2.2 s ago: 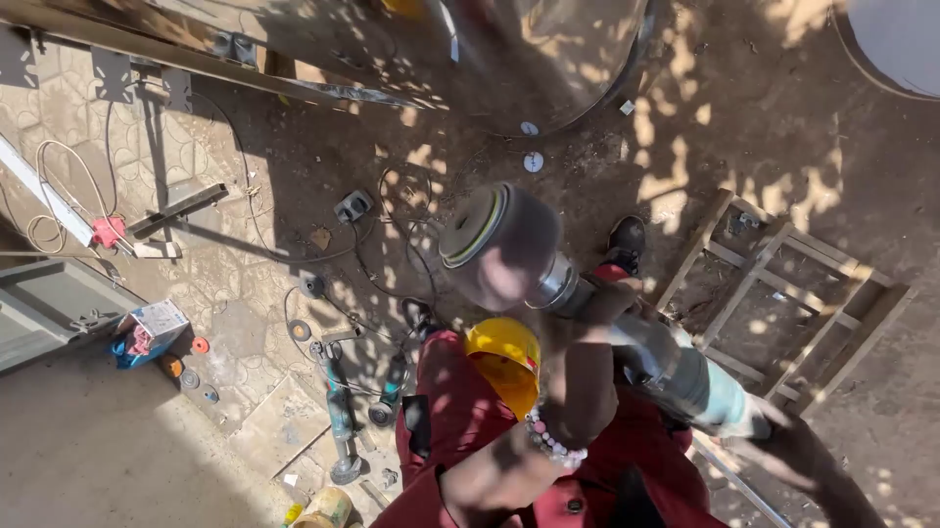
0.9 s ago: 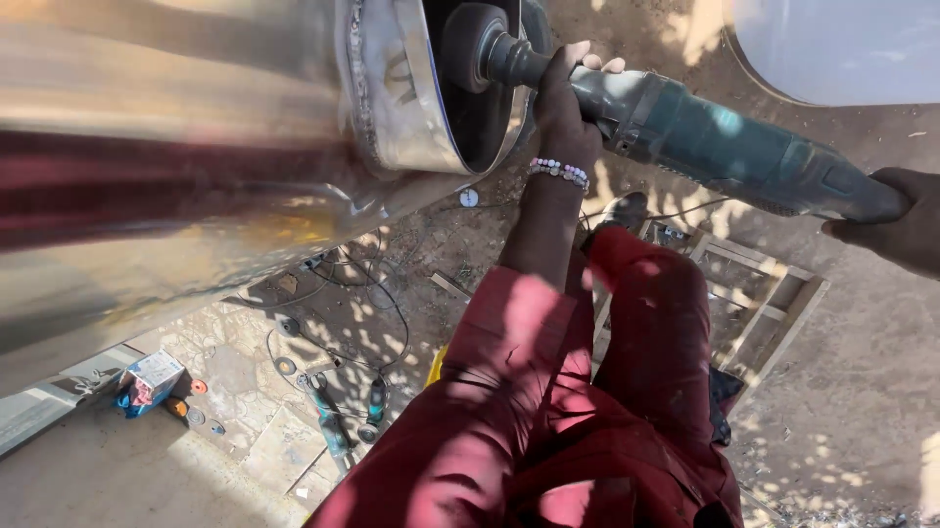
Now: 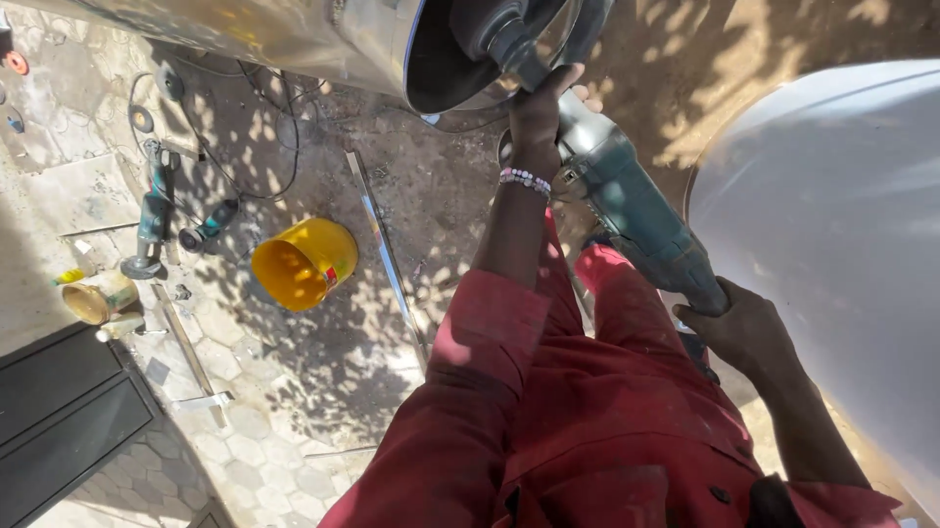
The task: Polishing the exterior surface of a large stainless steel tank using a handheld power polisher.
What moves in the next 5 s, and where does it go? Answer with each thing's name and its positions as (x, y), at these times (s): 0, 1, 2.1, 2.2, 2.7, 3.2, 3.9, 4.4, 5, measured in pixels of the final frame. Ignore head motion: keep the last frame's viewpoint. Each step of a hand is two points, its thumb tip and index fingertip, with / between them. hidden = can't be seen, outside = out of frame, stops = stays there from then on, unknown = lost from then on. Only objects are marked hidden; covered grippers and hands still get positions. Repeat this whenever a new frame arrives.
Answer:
teal handheld power polisher: (605, 169) (665, 154) (660, 122) (683, 107) (722, 70) (683, 81) (713, 42) (675, 84) (648, 98)
left hand: (581, 69)/(580, 73) (641, 51)/(639, 59) (631, 21)/(635, 43) outside/(635, 29) outside outside outside outside outside/(634, 10)
right hand: (682, 311)/(690, 308) (737, 309)/(756, 293) (739, 279)/(754, 283) (763, 268)/(789, 275) (810, 253)/(842, 254) (760, 257)/(795, 274) (780, 253)/(835, 282) (741, 266)/(785, 280) (724, 259)/(762, 275)

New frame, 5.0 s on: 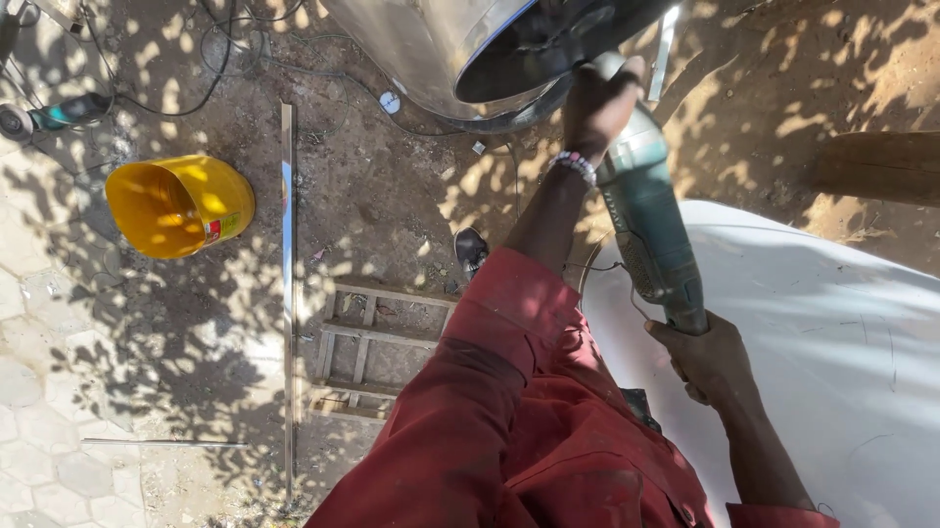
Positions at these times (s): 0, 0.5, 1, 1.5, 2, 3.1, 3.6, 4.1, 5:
teal handheld power polisher: (634, 169) (677, 155) (576, 188) (549, 190) (582, 175) (525, 225) (524, 209) (545, 220) (575, 216)
left hand: (636, 61)/(644, 92) (691, 26)/(648, 42) (562, 97)/(535, 109) (521, 92)/(523, 109) (589, 77)/(571, 86) (521, 127)/(496, 122) (532, 114)/(518, 125) (553, 131)/(533, 134) (583, 141)/(572, 146)
right hand: (650, 323)/(674, 345) (671, 321)/(699, 343) (612, 341)/(637, 354) (590, 340)/(621, 349) (593, 319)/(617, 343) (555, 365)/(574, 378) (552, 355)/(571, 374) (567, 358)/(582, 374) (580, 356)/(609, 380)

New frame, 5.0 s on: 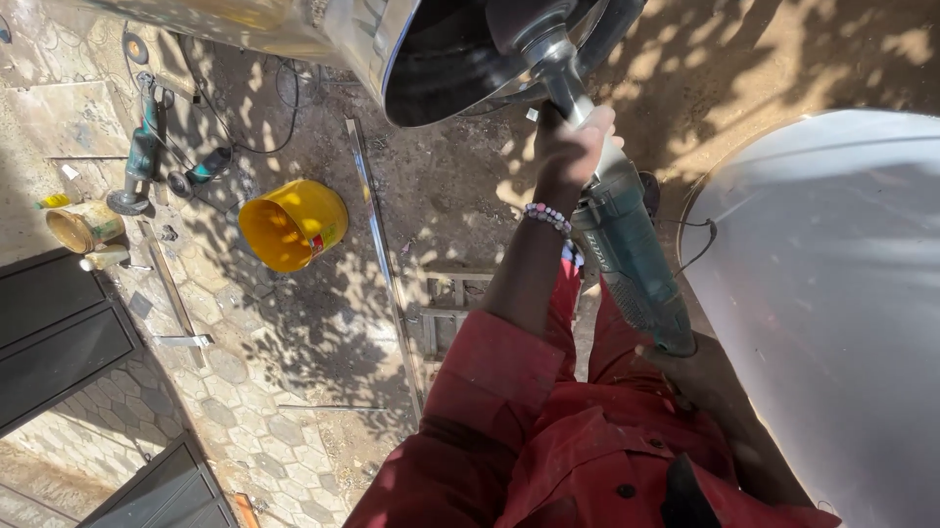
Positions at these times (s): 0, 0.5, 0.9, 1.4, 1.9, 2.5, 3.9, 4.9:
teal handheld power polisher: (609, 202) (568, 241) (581, 242) (660, 185) (687, 180) (724, 191) (672, 193) (716, 121)
left hand: (607, 115)/(594, 125) (550, 158)/(520, 139) (567, 167)/(538, 152) (648, 95)/(614, 92) (667, 88)/(632, 89) (702, 76)/(683, 80) (651, 99)/(632, 99) (677, 23)/(653, 31)
right hand: (636, 351)/(670, 377) (623, 379)/(631, 369) (643, 378)/(642, 365) (701, 340)/(729, 360) (737, 347)/(758, 364) (767, 371)/(804, 407) (711, 363)/(749, 389) (786, 303)/(825, 316)

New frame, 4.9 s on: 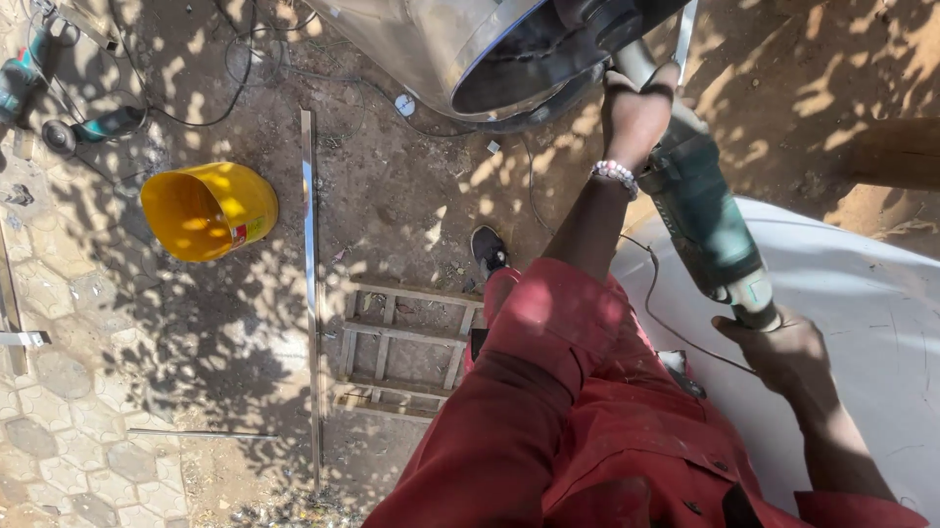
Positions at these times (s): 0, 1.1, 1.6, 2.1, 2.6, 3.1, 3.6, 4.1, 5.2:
teal handheld power polisher: (680, 169) (766, 156) (816, 139) (811, 168) (771, 219) (747, 219) (757, 229) (744, 241) (721, 215)
left hand: (669, 81)/(640, 87) (713, 44)/(685, 72) (790, 10)/(767, 43) (803, 47)/(759, 66) (768, 72)/(794, 108) (746, 96)/(709, 107) (765, 88)/(721, 105) (756, 106)/(721, 122) (729, 83)/(688, 96)
right hand: (714, 328)/(742, 342) (864, 303)/(890, 280) unknown

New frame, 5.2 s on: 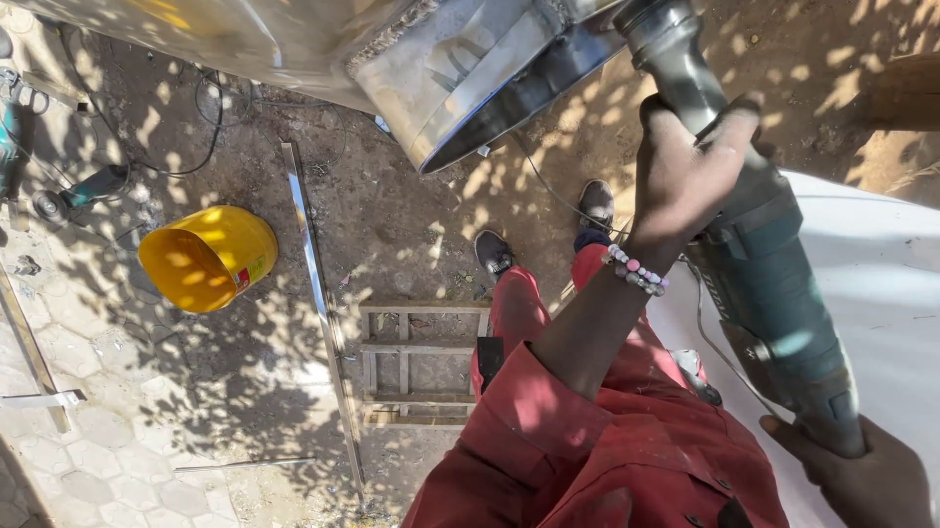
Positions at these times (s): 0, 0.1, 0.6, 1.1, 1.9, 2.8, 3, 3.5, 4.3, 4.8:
teal handheld power polisher: (746, 232) (710, 247) (685, 238) (626, 283) (572, 315) (586, 285) (625, 257) (607, 237) (621, 225) (645, 219)
left hand: (746, 111)/(696, 112) (717, 130)/(678, 138) (681, 118)/(665, 117) (614, 178)/(585, 179) (573, 214)/(542, 204) (579, 193)/(563, 191) (620, 160)/(610, 162) (593, 146)/(595, 150) (609, 120)/(608, 131) (628, 115)/(613, 129)
right hand: (762, 422)/(803, 463) (736, 424)/(766, 449) (716, 404)/(735, 425) (689, 439)/(726, 448) (655, 469)/(645, 443) (642, 434)/(670, 443) (648, 410)/(683, 432) (644, 380)/(672, 392) (670, 360)/(692, 371) (703, 367)/(730, 383)

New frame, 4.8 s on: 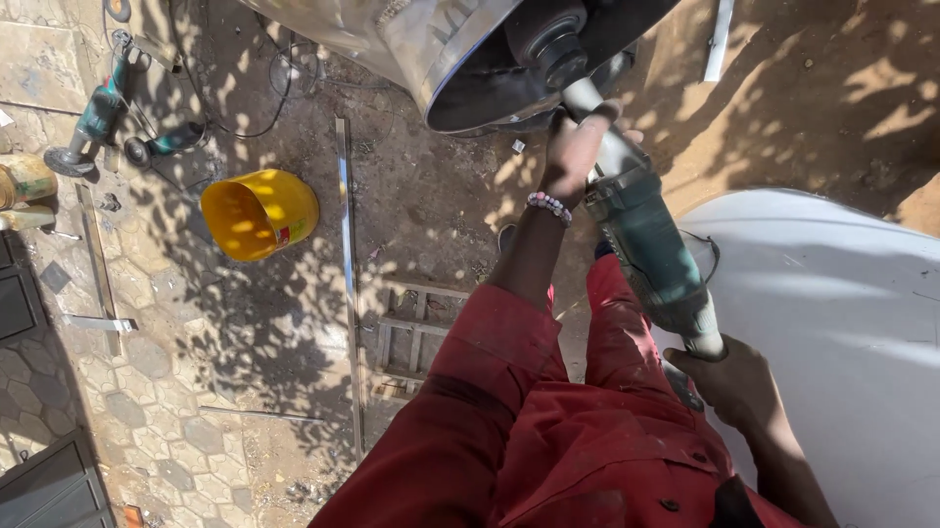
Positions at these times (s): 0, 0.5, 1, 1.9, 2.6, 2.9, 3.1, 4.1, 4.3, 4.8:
teal handheld power polisher: (632, 205) (676, 200) (732, 198) (734, 250) (659, 267) (632, 277) (595, 290) (561, 264) (574, 251) (559, 223)
left hand: (620, 102)/(612, 119) (672, 85)/(652, 91) (729, 49)/(726, 60) (728, 110)/(732, 136) (639, 119)/(651, 165) (600, 160)/(598, 174) (566, 175)/(564, 188) (536, 151)/(526, 146) (557, 157)/(543, 151) (541, 125)/(535, 128)
right hand: (672, 357)/(697, 377) (712, 362)/(751, 390) (762, 388)/(800, 418) (753, 439)/(779, 453) (691, 485)/(720, 457) unknown

